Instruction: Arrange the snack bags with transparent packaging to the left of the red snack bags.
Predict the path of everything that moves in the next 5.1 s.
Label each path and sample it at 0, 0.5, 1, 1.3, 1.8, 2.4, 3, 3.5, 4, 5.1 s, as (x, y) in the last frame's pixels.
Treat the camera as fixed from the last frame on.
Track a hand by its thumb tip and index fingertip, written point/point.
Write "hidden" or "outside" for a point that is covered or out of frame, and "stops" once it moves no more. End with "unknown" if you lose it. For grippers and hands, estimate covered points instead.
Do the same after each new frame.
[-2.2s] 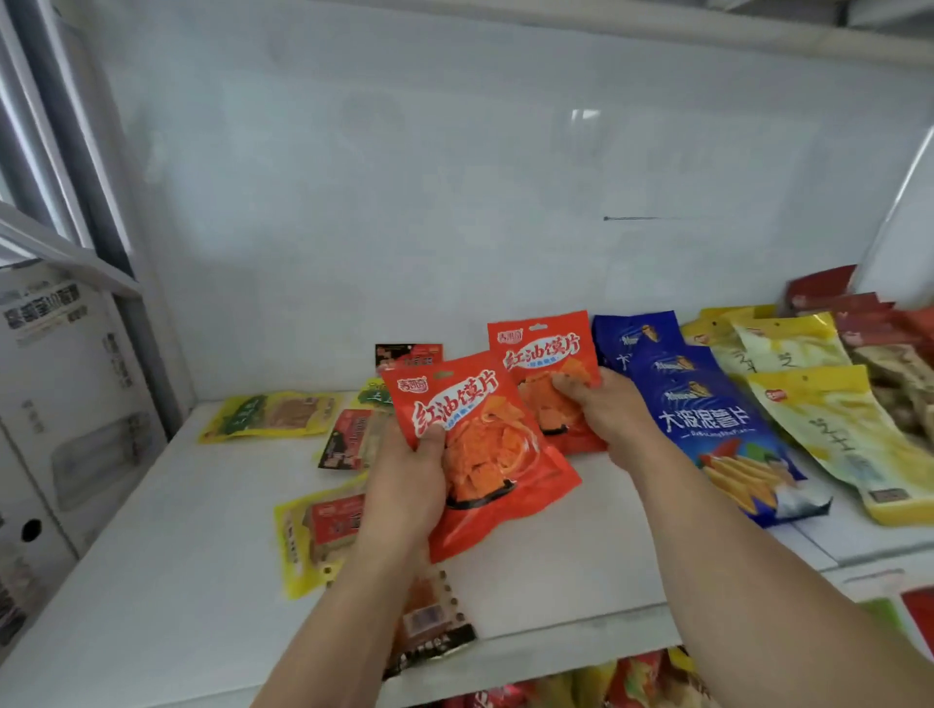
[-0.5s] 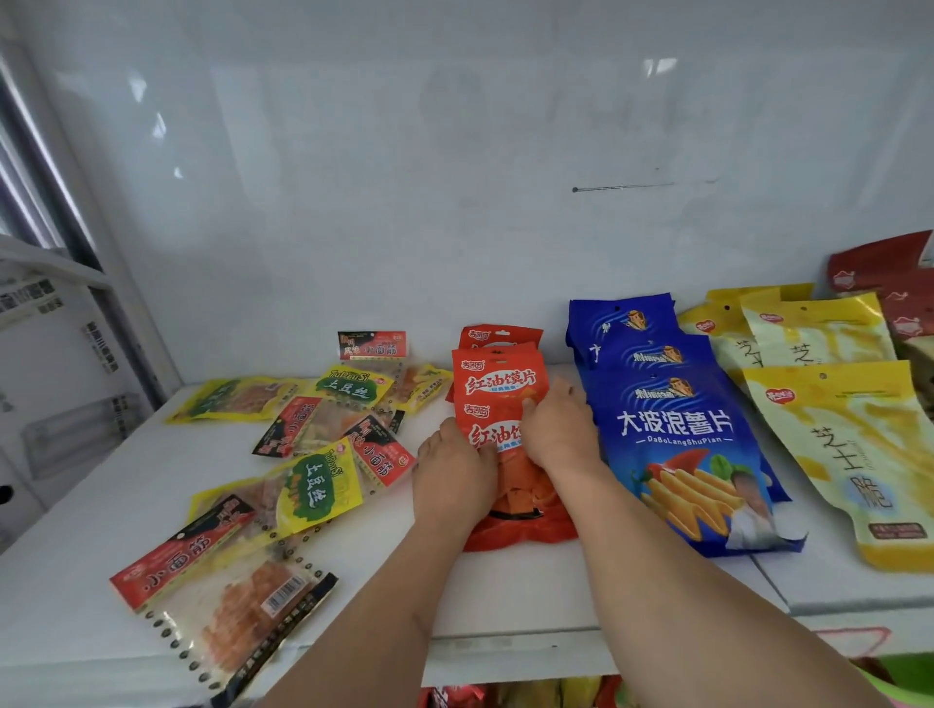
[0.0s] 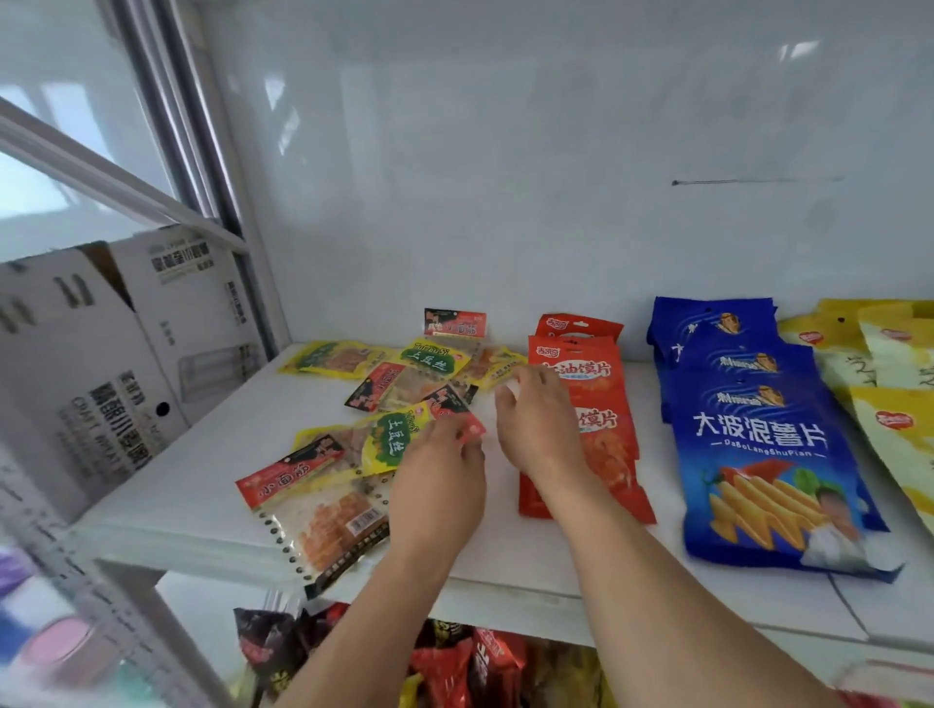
transparent snack bag with red header: (321, 514) (271, 449) (269, 399) (265, 398) (265, 383) (313, 389) (318, 392) (303, 395) (306, 398) (408, 390)
transparent snack bag with red header: (452, 413) (418, 397) (362, 408) (357, 404) (364, 401) (388, 380) (387, 397) (366, 410) (375, 400) (454, 315)
yellow-green snack bag: (376, 441) (376, 441) (354, 383) (230, 395) stops
left hand: (470, 435)/(467, 419) (380, 448)/(364, 444) (309, 393)/(295, 371) (306, 399)/(250, 385) (279, 390)/(259, 335) (332, 380)/(330, 365) (332, 378)/(330, 369) (316, 379)/(313, 372) (319, 380)/(314, 376) (415, 373)/(411, 366)
right hand: (504, 384)/(512, 372) (419, 396)/(453, 382) (389, 374)/(418, 363) (384, 369)/(403, 357) (413, 360)/(453, 374) (444, 350)/(441, 356) (407, 345)/(443, 347) (381, 372)/(384, 369) (402, 367)/(431, 368) (496, 332)/(483, 340)

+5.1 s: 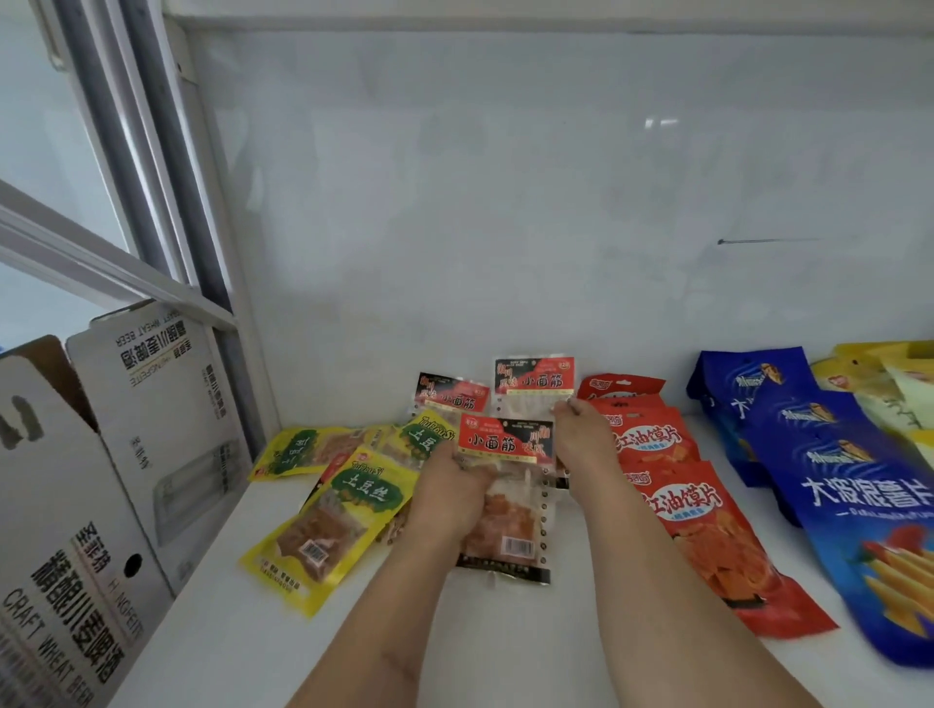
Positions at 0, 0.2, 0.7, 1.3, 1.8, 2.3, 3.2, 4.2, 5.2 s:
transparent snack bag with red header: (505, 496) (525, 477) (541, 457) (526, 457) (534, 451) stops
transparent snack bag with red header: (450, 399) (450, 399) (450, 399) (450, 399) (446, 401) (436, 397) (460, 425) (463, 440) (465, 440)
transparent snack bag with red header: (391, 518) (391, 518) (391, 518) (391, 518) (391, 518) (391, 518) (408, 542) (416, 543) (402, 535)
yellow-green snack bag: (330, 528) (330, 528) (330, 528) (330, 528) (285, 542) (254, 559) (257, 570) (278, 539) (230, 549)
left hand: (488, 466)/(483, 458) (502, 461)/(493, 454) (511, 451)/(492, 445) (504, 443)/(487, 431) (414, 445)/(387, 427) (398, 485)/(387, 453) (434, 534)/(394, 491) (431, 515)/(369, 502) (425, 545)/(342, 501)
right hand: (562, 404)/(546, 414) (566, 397)/(545, 417) (549, 423)/(542, 421) (544, 416)/(570, 394) (470, 422)/(470, 428) (453, 411)/(452, 424) (486, 391)/(476, 398) (488, 397)/(478, 423) (475, 406)/(464, 424)

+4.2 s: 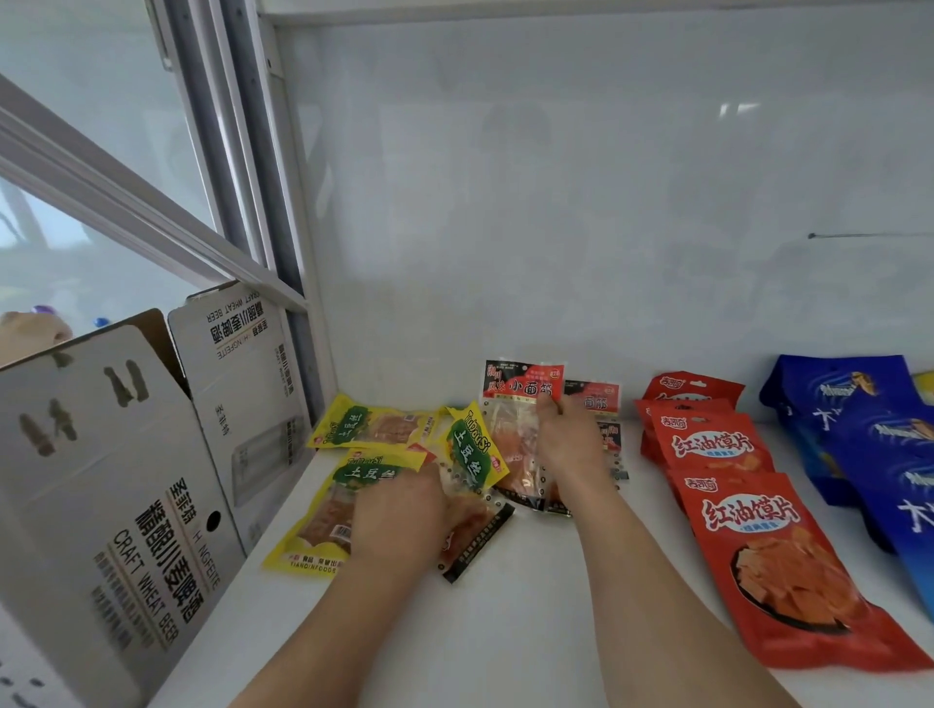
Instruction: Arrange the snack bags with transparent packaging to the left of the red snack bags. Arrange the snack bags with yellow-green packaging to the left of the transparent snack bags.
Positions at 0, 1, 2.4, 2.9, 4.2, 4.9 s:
transparent snack bag with red header: (520, 431) (521, 431) (587, 443) (593, 438) stops
transparent snack bag with red header: (467, 528) (454, 520) (570, 533) (598, 521) (612, 522) (612, 522)
yellow-green snack bag: (339, 511) (245, 582) stops
yellow-green snack bag: (372, 426) (372, 426) (372, 426) (372, 426) (352, 432) (316, 478)
yellow-green snack bag: (467, 450) (467, 450) (467, 450) (467, 450) (434, 498) (437, 555)
yellow-green snack bag: hidden hidden (498, 428) (498, 428) (493, 432) (447, 444)
left hand: (484, 503)/(423, 484) (478, 530)/(398, 480) (562, 541)/(527, 466) (598, 532)/(557, 481) (402, 449)/(389, 458) (407, 488)/(388, 487)
right hand: (545, 390)/(534, 416) (532, 397)/(519, 415) (634, 423)/(618, 474) (608, 460)/(638, 451) (447, 437)/(484, 413) (464, 426)/(469, 414)

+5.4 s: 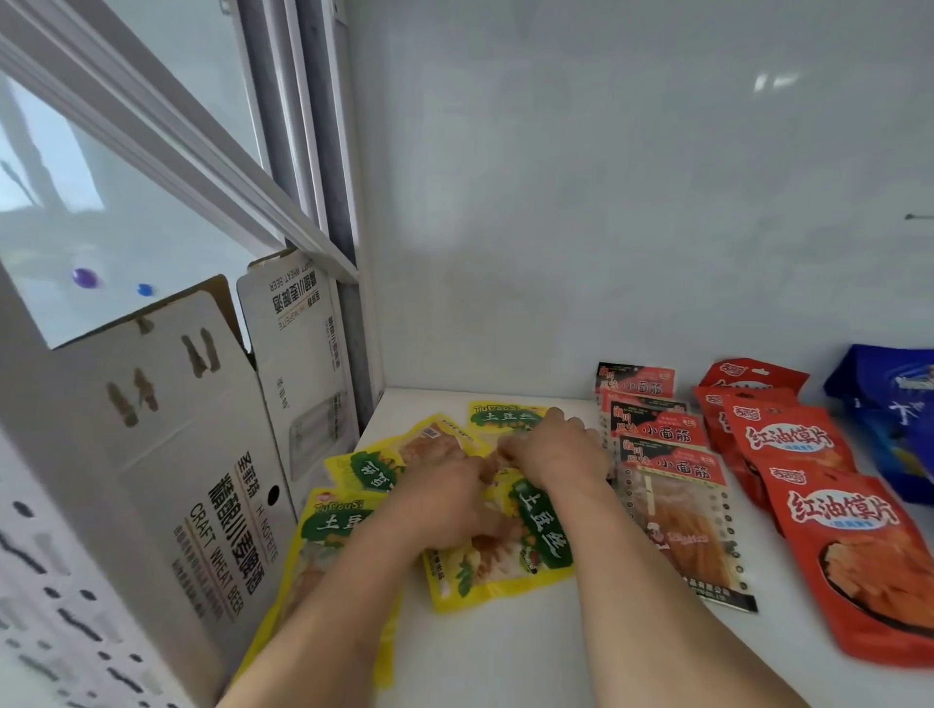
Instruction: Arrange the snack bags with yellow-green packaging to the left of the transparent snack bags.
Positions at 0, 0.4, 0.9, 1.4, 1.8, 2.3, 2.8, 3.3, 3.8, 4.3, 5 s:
yellow-green snack bag: (324, 569) (324, 569) (324, 569) (324, 569) (324, 569) (324, 569) (353, 574) (349, 562) (341, 546) (347, 558) (343, 561)
yellow-green snack bag: (401, 457) (401, 457) (401, 457) (401, 457) (401, 457) (401, 457) (378, 470) (371, 464) (348, 418) (460, 395) (525, 520)
yellow-green snack bag: (499, 537) (492, 519) (467, 458) (487, 433) (526, 443) (513, 448) stops
yellow-green snack bag: (511, 426) (527, 398) (537, 390) (530, 402) (528, 375) stops
left hand: (521, 529)/(490, 471) (496, 495)/(475, 487) (463, 440)/(453, 436) (481, 416)/(471, 419) (507, 421)/(489, 417) (473, 409)/(453, 400) (368, 506)/(346, 470) (360, 522)/(321, 514) (339, 544)/(302, 498) (329, 523)/(302, 451) (324, 544)/(276, 476)
right hand: (509, 439)/(551, 422) (507, 420)/(536, 410) (554, 386)/(544, 383) (567, 359)/(552, 395) (532, 397)/(532, 402) (537, 398)/(558, 387) (404, 444)/(397, 414) (372, 465)/(400, 417) (366, 415)/(399, 415) (460, 372)/(471, 393) (525, 487)/(532, 512)

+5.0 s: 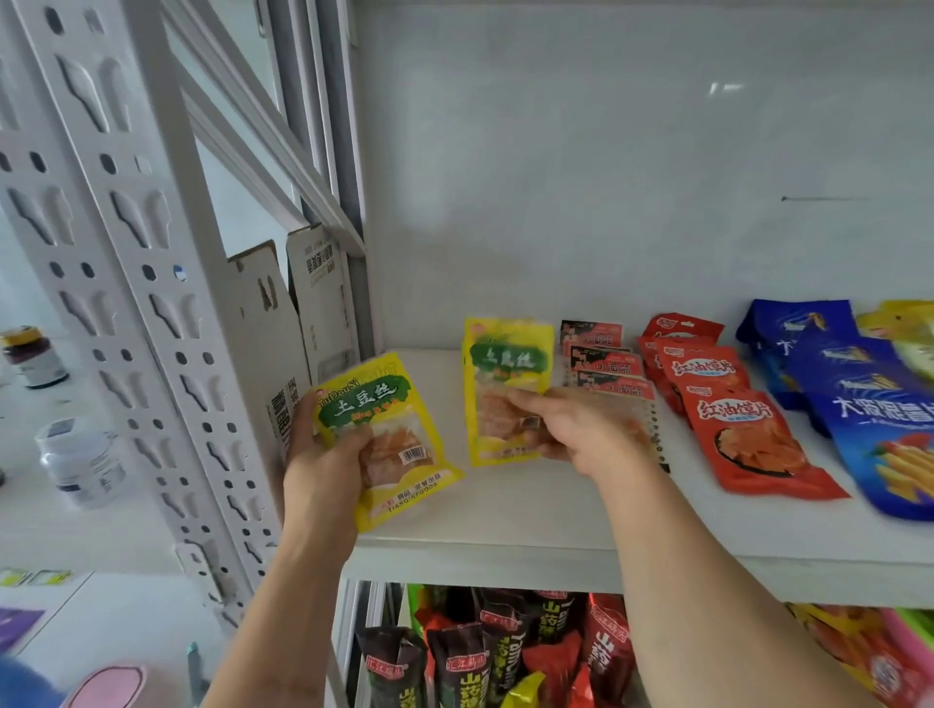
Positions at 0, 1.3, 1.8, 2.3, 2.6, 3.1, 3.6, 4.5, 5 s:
yellow-green snack bag: (379, 438) (508, 464) (500, 463) (498, 461) (498, 461) (508, 454) (499, 437) (488, 431) (488, 431)
yellow-green snack bag: (506, 390) (493, 378) (512, 371) (509, 370) (493, 355) (493, 355) (493, 355) (479, 356) (475, 361)
yellow-green snack bag: (493, 366) (493, 366) (493, 366) (493, 366) (492, 348) (485, 350) (469, 346) stops
yellow-green snack bag: (505, 329) (505, 329) (505, 329) (505, 329) (505, 329) (482, 330) (466, 332) (479, 327) (479, 330)
left hand: (365, 427)/(326, 382) (493, 435)/(474, 400) (490, 402)/(479, 386) (485, 388)/(473, 372) (487, 343)/(479, 352) (515, 398)/(480, 367) (521, 427)/(490, 387) (457, 310)/(473, 341) (452, 308)/(460, 339)
right hand: (505, 393)/(511, 412) (525, 379)/(525, 391) (510, 377)/(535, 375) (507, 369)/(542, 365) (512, 334)/(537, 350) (489, 313)/(513, 313) (477, 318)/(486, 323) (494, 314)/(491, 335) (496, 331)/(517, 337)

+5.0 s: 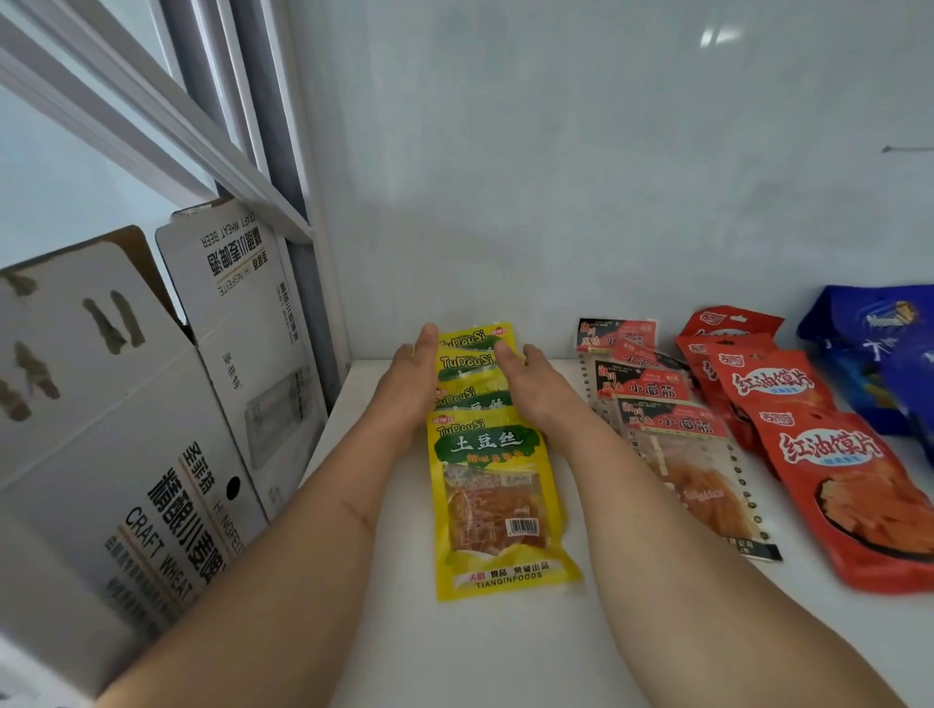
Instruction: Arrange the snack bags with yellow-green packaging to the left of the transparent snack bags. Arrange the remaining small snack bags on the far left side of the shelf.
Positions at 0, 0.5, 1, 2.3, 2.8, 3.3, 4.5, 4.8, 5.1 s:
transparent snack bag with red header: (628, 358) (628, 358) (628, 358) (664, 355) (671, 371) stops
transparent snack bag with red header: (617, 334) (617, 334) (617, 334) (617, 334) (611, 332) (600, 336) (591, 350) (602, 345) (602, 345)
transparent snack bag with red header: (642, 382) (642, 382) (657, 384) (675, 385) (678, 394) stops
transparent snack bag with red header: (695, 474) (695, 474) (694, 473) (666, 486) (675, 491) (659, 471) (651, 472) (648, 469) (652, 464)
yellow-green snack bag: (473, 399) (523, 399) stops
left hand: (436, 315)/(448, 348) (519, 323)/(472, 313) (658, 413)/(595, 402) (620, 386)/(558, 369) (667, 414)/(601, 377) (698, 498)/(651, 431) (694, 471)/(622, 430) (670, 473)/(626, 430) (686, 470)/(630, 423)
right hand: (498, 341)/(524, 343) (600, 333)/(609, 321) (685, 408)/(678, 391) (673, 341)/(660, 354) (623, 327)/(626, 325) (603, 324)/(594, 348) (579, 358)/(570, 360) (593, 355)/(590, 353) (661, 369)/(658, 362)

